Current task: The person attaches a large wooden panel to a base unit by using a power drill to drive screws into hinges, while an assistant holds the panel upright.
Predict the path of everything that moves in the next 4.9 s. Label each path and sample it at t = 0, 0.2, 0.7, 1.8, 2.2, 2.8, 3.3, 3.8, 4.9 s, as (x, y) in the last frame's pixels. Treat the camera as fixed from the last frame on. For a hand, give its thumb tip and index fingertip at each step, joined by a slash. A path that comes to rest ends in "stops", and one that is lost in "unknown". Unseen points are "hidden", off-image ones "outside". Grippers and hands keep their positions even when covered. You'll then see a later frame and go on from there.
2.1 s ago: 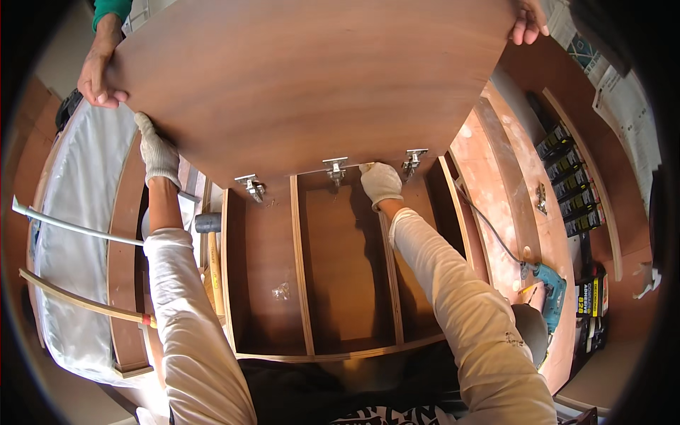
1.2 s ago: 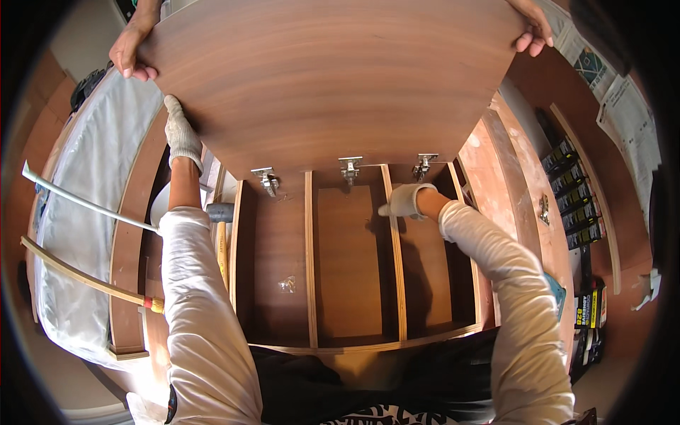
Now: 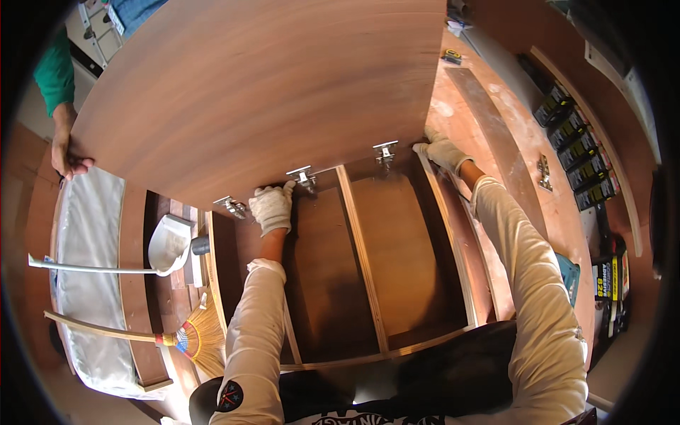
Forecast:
large brown wooden panel with hinges: (271, 90) (280, 93) (278, 83) (284, 73) (276, 86) stops
yellow and black cordless drill: hidden hidden hidden hidden hidden (531, 324) hidden hidden (394, 232)
left hand: (299, 178)/(284, 192) (300, 181)/(285, 196) (293, 181)/(277, 194) (292, 163)/(293, 156) (326, 210)/(325, 211) (333, 191)/(336, 188) (332, 183)/(330, 178) (346, 181)/(345, 178) (338, 175)/(336, 169)
right hand: (423, 144)/(419, 125) (419, 151)/(428, 142) (431, 148)/(439, 138) (428, 163)/(432, 137) (520, 284)/(532, 258) (536, 351)/(557, 337) (538, 337)/(557, 319) (532, 332)/(552, 310) (409, 241)/(386, 212)

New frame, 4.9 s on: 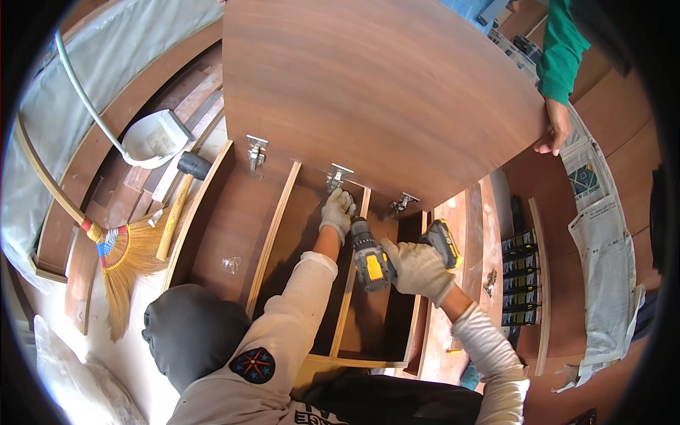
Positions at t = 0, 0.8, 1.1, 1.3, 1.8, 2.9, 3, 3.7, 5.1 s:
yellow and black cordless drill: (389, 259) (371, 245) (369, 244) (366, 239) (365, 239) (363, 244) stops
right hand: (397, 272)/(391, 241) (375, 256)/(373, 231) (373, 253)/(372, 232) (367, 250)/(368, 228) (370, 246)/(367, 228) (365, 254)/(365, 226) (365, 255)/(364, 226) (366, 256)/(364, 226) (371, 256)/(367, 228)

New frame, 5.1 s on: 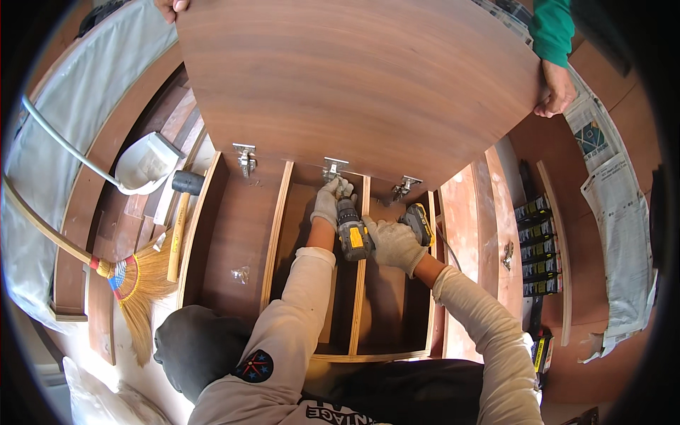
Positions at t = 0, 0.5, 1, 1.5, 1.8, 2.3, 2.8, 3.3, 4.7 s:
yellow and black cordless drill: (370, 235) (369, 235) (366, 235) (361, 234) (361, 235) (355, 232) stops
left hand: (336, 178)/(339, 179) (335, 178)/(338, 179) (334, 179)/(338, 179) (336, 184)/(339, 180) (336, 201)/(340, 196) (333, 237)/(321, 229) stops
right hand: (380, 246)/(372, 218) (379, 243)/(372, 219) (374, 244)/(370, 221) (368, 243)/(367, 225) (364, 240)/(364, 227) (357, 243)/(358, 231) stops

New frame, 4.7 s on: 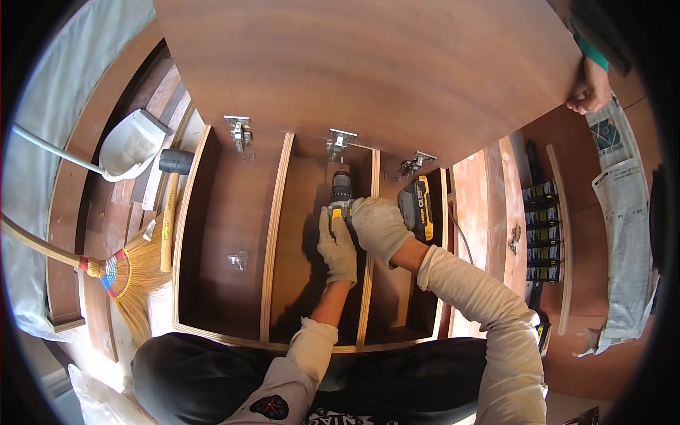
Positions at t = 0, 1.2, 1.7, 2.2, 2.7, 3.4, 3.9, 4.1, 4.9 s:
yellow and black cordless drill: (361, 211) (373, 253) (371, 247) (372, 247) (372, 248) (364, 237) (363, 222) (362, 218) (363, 216)
left hand: (338, 218)/(323, 208) (324, 175)/(314, 168) (321, 172)/(327, 172) (320, 169)/(327, 169) (321, 170)/(328, 169) (337, 163)/(343, 166) (341, 155)/(348, 153) stops
right hand: (366, 223)/(367, 211) (381, 262)/(382, 244) (380, 253)/(380, 237) (385, 255)/(380, 236) (384, 258)/(380, 235) (374, 243)/(375, 229) (374, 228)/(373, 214) (373, 226)/(372, 211) (373, 222)/(371, 210)

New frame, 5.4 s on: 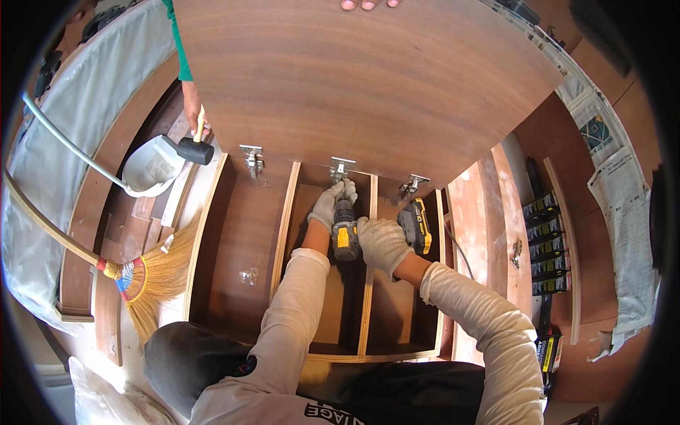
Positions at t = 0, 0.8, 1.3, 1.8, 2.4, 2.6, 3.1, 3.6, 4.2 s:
left hand: (341, 181)/(348, 180) (342, 179)/(349, 179) (342, 180)/(348, 179) (343, 180)/(348, 179) (342, 179)/(349, 178) (339, 182)/(347, 181) (340, 183)/(348, 180) (338, 183)/(345, 179) (335, 227)/(334, 224)

